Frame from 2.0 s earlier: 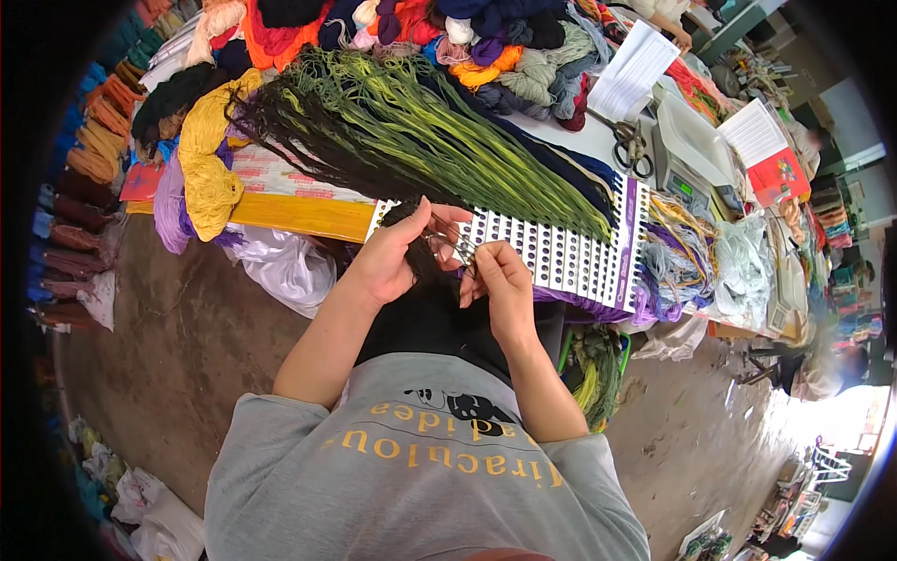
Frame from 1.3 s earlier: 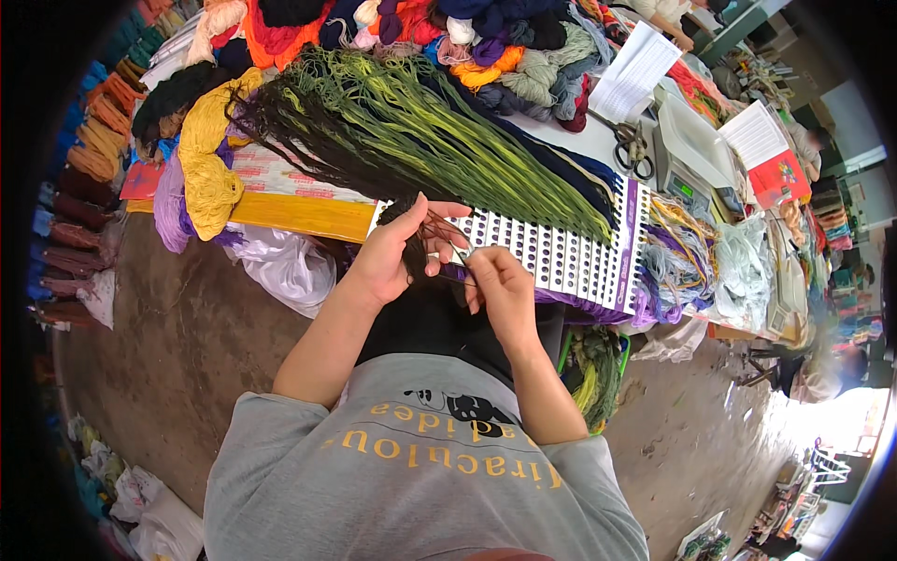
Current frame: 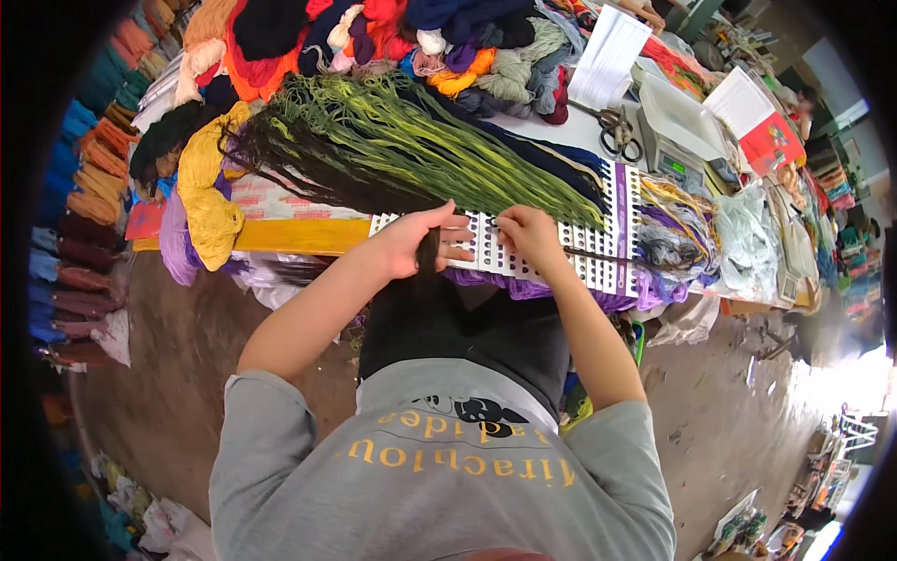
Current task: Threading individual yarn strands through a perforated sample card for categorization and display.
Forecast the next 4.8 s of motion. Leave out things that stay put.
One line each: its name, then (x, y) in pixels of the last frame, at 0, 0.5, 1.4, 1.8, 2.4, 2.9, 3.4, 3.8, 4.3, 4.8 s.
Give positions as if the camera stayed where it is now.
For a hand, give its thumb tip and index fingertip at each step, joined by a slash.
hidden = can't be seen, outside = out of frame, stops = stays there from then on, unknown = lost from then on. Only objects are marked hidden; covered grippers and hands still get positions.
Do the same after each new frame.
dark brown yarn bundle: (428, 259) (429, 269) (389, 244) (384, 235) (409, 226) (286, 214) (218, 95) (444, 237) (465, 253) (451, 232)
dark brown yarn strand: (596, 257) (596, 254) (579, 247) (561, 239) hidden hidden hidden hidden hidden hidden
white perforated sample card: (512, 250) (516, 253) (520, 247) (538, 248) stops
left hand: (449, 201)/(469, 223) (483, 216)/(485, 216) (443, 169)/(462, 162) (399, 161)/(406, 170) (420, 166)/(449, 186) (278, 100)/(300, 108) unknown
right hand: (502, 219)/(499, 226) (497, 216)/(497, 223) (497, 222)/(502, 214) (480, 228)/(496, 212) (480, 230)/(494, 215) (479, 232)/(493, 222) (479, 228)/(492, 220) (484, 232)/(483, 230) (498, 240)/(488, 245) (524, 240)/(514, 254)

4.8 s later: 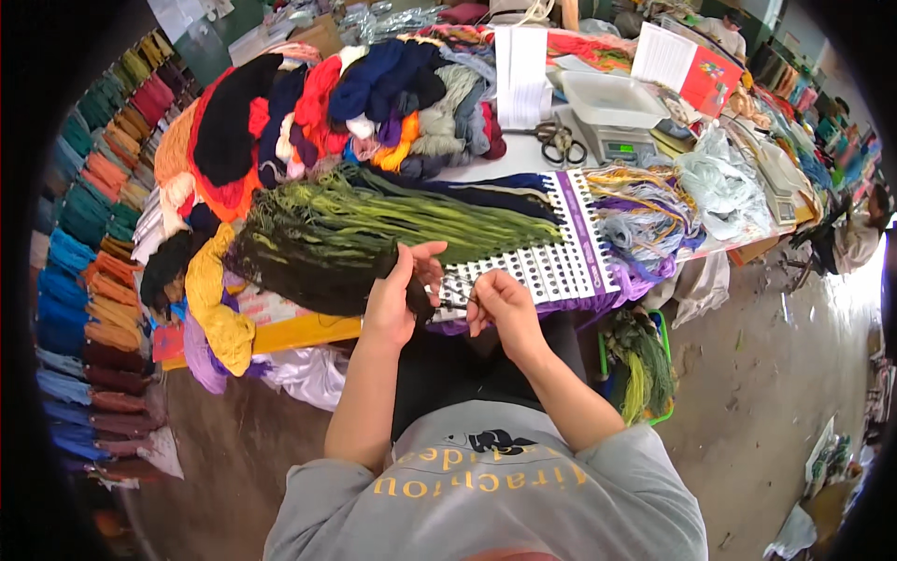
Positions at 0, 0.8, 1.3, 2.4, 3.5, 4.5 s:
dark brown yarn bundle: (416, 295) (411, 294) (413, 293) (238, 296) (343, 293) (341, 285)
dark brown yarn strand: hidden (438, 291) (446, 283) (747, 210) (579, 271) hidden
white perforated sample card: (512, 275) (512, 275) (512, 275) (512, 275) (486, 295) (489, 284)
left hand: (402, 245)/(440, 248) (399, 242)/(437, 250) (399, 243)/(440, 250) (155, 265)/(164, 249) (460, 268)/(463, 273) (322, 232)/(331, 231)
right hand: (482, 281)/(477, 296) (463, 295)/(459, 306) (471, 288)/(469, 303) (807, 176)/(798, 174) (475, 266)/(476, 268) (464, 281)/(473, 264)

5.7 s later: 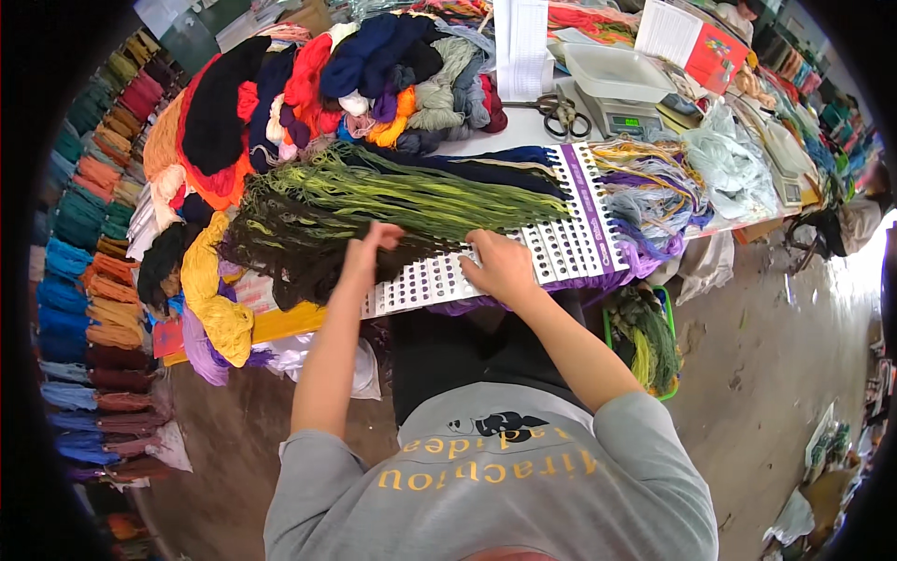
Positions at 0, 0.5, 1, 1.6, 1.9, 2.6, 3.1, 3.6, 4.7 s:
dark brown yarn bundle: (320, 273) (335, 275) (448, 275) (447, 282) (445, 282) (438, 281) (442, 279) (442, 280) (390, 289)
left hand: (377, 220)/(394, 231) (405, 220)/(442, 227) (437, 230)/(479, 232) (432, 232)/(477, 235) (425, 231)/(468, 235) (415, 228)/(461, 232) (420, 231)/(465, 225) (414, 232)/(457, 226) (377, 219)/(421, 240)
right hand: (468, 258)/(475, 241) (472, 247)/(474, 242) (482, 254)/(476, 264) (491, 251)/(478, 262) (498, 253)/(491, 266) (492, 257)/(487, 267) (463, 266)/(464, 271) (485, 252)/(483, 262) (521, 235)/(514, 240)

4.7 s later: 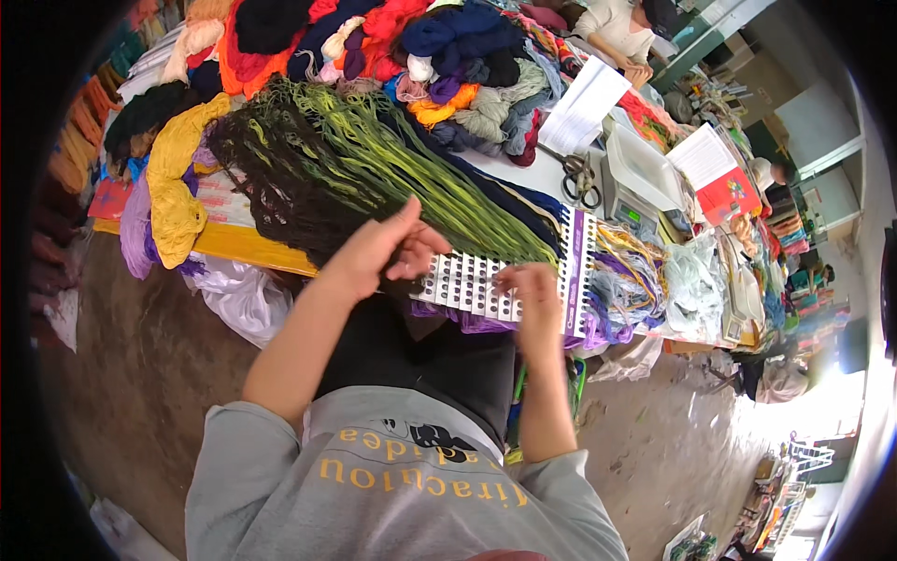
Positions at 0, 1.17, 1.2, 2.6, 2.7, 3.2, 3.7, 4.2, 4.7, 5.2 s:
dark brown yarn bundle: (378, 266) (356, 248) (356, 247) (335, 232) (319, 228) (321, 216) (323, 220) (297, 208) (397, 268) (436, 276)
dark brown yarn strand: (507, 288) (569, 305) (569, 304) (545, 295) (539, 279) hidden hidden hidden hidden hidden
left hand: (402, 192)/(431, 233) (451, 244)/(462, 265) (454, 248)/(462, 265) (451, 247)/(444, 258) (407, 206)/(407, 214) (411, 208)/(409, 184) (433, 227)/(438, 224) (354, 159)/(354, 175) (462, 238)/(492, 258) (447, 232)/(487, 252)
right hand: (525, 274)/(514, 275) (487, 261)/(482, 265) (486, 260)/(482, 264) (473, 269)/(483, 259) (462, 270)/(476, 258) (463, 272)/(476, 260) (461, 270)/(473, 258) (462, 268)/(473, 261) (465, 274)/(458, 279) (482, 275)/(472, 277)

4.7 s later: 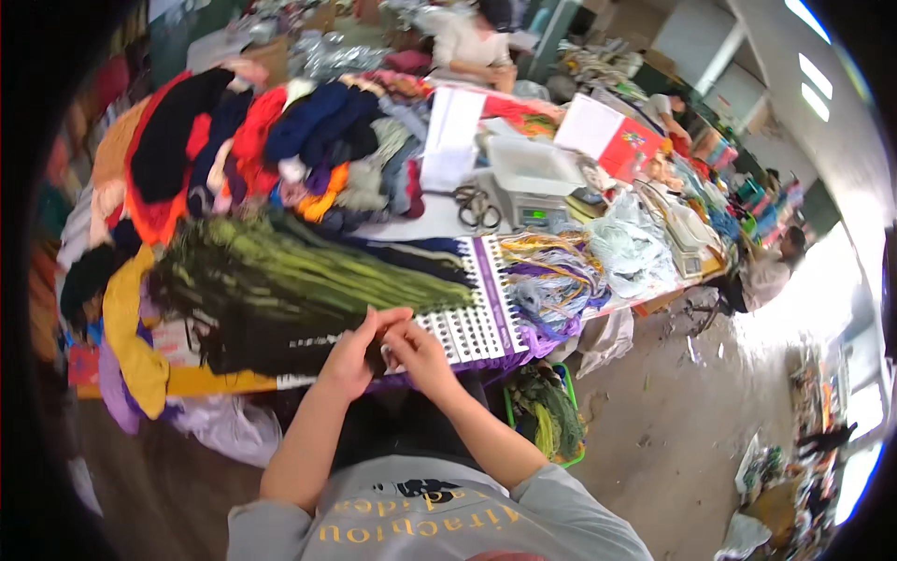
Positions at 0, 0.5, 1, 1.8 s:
dark brown yarn bundle: (329, 351) (364, 347) (348, 342) (348, 342)
left hand: (373, 306)/(409, 313) (358, 305)/(399, 309) (341, 299)/(378, 306) (341, 300)/(378, 307)
right hand: (391, 335)/(388, 341) (402, 332)/(395, 336) (416, 333)/(410, 343) (400, 344)/(399, 354)

